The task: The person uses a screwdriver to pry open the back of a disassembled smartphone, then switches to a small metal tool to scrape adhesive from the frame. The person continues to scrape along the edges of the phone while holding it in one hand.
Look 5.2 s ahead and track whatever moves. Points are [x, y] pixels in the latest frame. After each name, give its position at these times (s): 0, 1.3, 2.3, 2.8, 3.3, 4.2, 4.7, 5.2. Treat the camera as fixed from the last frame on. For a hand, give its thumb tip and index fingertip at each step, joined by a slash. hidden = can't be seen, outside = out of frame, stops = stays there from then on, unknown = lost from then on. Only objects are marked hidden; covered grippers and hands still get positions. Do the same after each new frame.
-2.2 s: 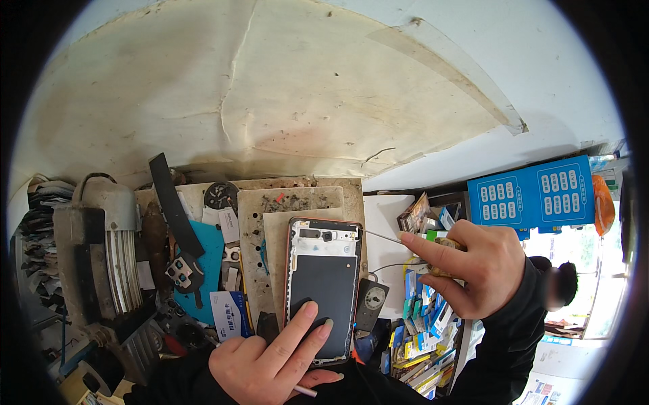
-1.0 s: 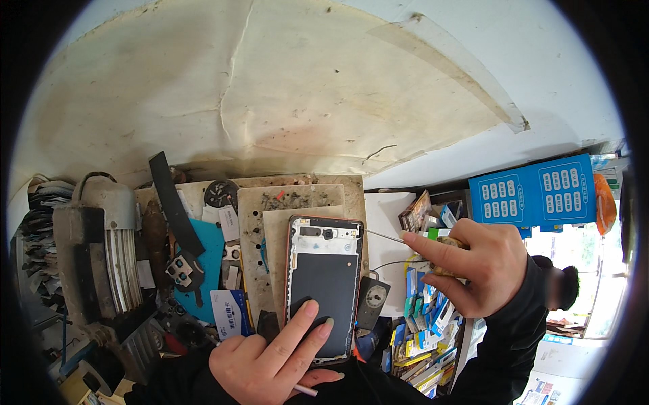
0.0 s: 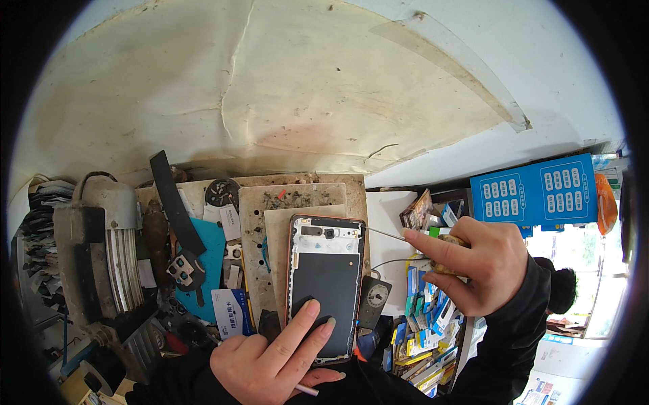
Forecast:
red smartphone frame without screen: hidden [320, 292] [327, 282] stops
yellow-handled metal scraping tool: [435, 245] [388, 381] [423, 260] [433, 247] [436, 254] [434, 255] [431, 259] [447, 272]
slim white cigarette: hidden hidden [295, 396] [303, 388] [306, 387] [306, 385] [305, 386] [299, 388]
right hand: [440, 279]/[420, 236] [394, 373]/[363, 390] [416, 280]/[413, 235] [431, 276]/[418, 231] [432, 285]/[419, 241] [428, 286]/[416, 242] [427, 289]/[416, 242] [417, 295]/[436, 235]

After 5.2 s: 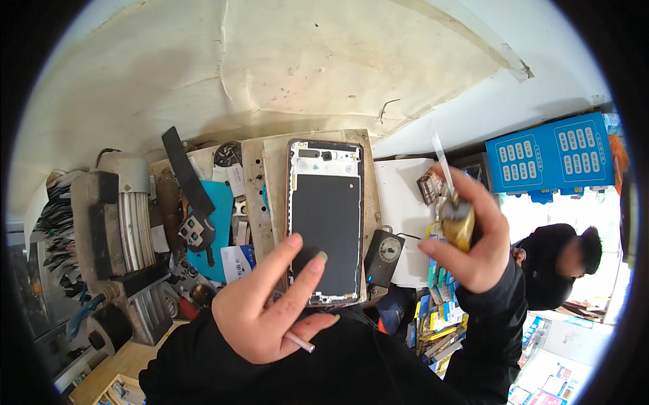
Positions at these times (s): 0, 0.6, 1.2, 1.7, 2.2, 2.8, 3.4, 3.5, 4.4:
red smartphone frame without screen: [326, 221] [325, 219] [347, 223] [365, 213] [315, 353] [264, 333] [316, 366] [317, 366] [311, 362]
yellow-handled metal scraping tool: [454, 210] [378, 121] [404, 121] [459, 212] [407, 304] [449, 308] [390, 343] [390, 342] [376, 338]
slim white cigarette: [299, 341] [300, 322] [306, 328] hidden hidden hidden hidden hidden hidden
left hand: [328, 313]/[319, 262] [333, 302]/[288, 242] [334, 307]/[298, 253] [317, 374]/[226, 250] outside/[331, 346] [183, 295]/[295, 271] [262, 341]/[353, 309] [266, 341]/[354, 308] [265, 327]/[343, 313]
right hand: [425, 238]/[437, 169] [350, 145]/[348, 112] [376, 150]/[363, 114] [456, 189]/[443, 164] [398, 302]/[395, 266] [431, 332]/[442, 266] [374, 372]/[368, 334] [373, 372]/[364, 335] [367, 367]/[347, 341]

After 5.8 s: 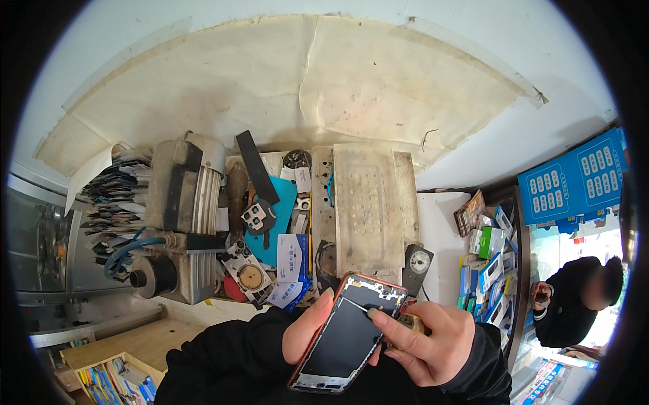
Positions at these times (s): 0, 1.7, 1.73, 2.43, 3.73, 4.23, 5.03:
yellow-handled metal scraping tool: [401, 324] [385, 351] [385, 353] [392, 330] [389, 327] [386, 333] [385, 331]
left hand: [320, 279]/[384, 292] [318, 275]/[384, 289] [314, 271]/[383, 285] [308, 282]/[376, 290] [303, 272]/[378, 290] [305, 275]/[377, 293] [298, 272]/[377, 294]
right hand: [391, 352]/[377, 317] [381, 370]/[360, 348] [381, 371]/[361, 352] [381, 359]/[362, 326] [378, 357]/[358, 324] [375, 361]/[355, 331] [375, 361]/[353, 327]

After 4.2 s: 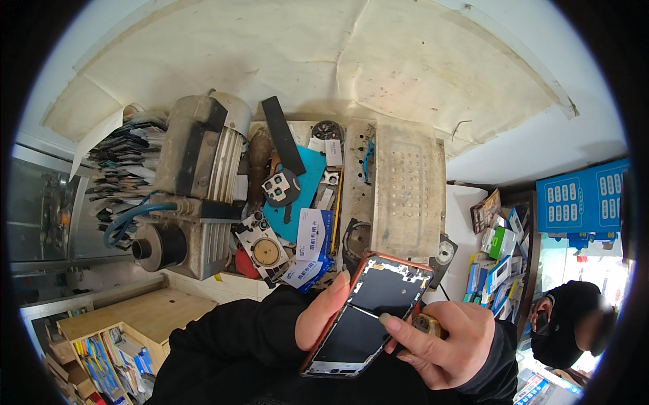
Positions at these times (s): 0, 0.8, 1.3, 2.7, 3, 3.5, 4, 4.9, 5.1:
yellow-handled metal scraping tool: [415, 325] [413, 323] [413, 327] [410, 329] [407, 333] [405, 328] [406, 327] [407, 323] [402, 329]
left hand: [339, 255]/[404, 281] [331, 252]/[405, 282] [336, 254]/[406, 282] [334, 257]/[406, 273] [329, 258]/[406, 273] [320, 243]/[397, 268] [325, 251]/[403, 270] [324, 243]/[399, 267] [325, 243]/[399, 268]

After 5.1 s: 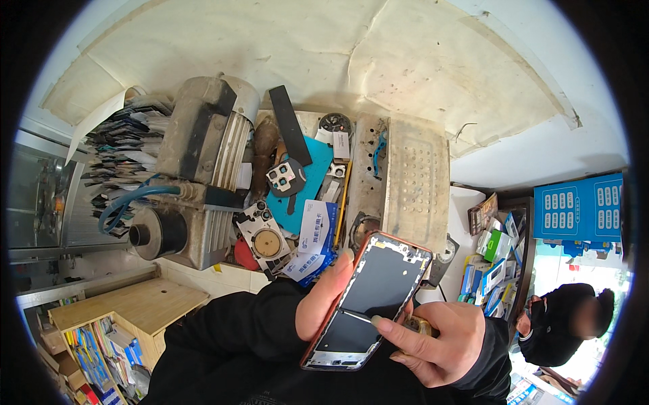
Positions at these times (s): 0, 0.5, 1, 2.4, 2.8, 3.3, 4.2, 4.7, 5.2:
yellow-handled metal scraping tool: [408, 325] [411, 322] [412, 321] [402, 331] [402, 333] [397, 338] [400, 330] [402, 332] [413, 324]
left hand: [335, 235]/[405, 263] [343, 238]/[406, 263] [346, 239]/[408, 263] [341, 235]/[406, 256] [345, 235]/[408, 261] [338, 224]/[408, 250] [333, 222]/[404, 252] [333, 224]/[405, 252] [314, 223]/[397, 250]
right hand: [397, 358]/[382, 323] [398, 354]/[383, 319] [398, 353]/[383, 321] [391, 360]/[374, 330] [388, 359]/[374, 330] [387, 362]/[371, 335] [393, 359]/[373, 328] [391, 359]/[374, 330] [397, 355]/[394, 311]

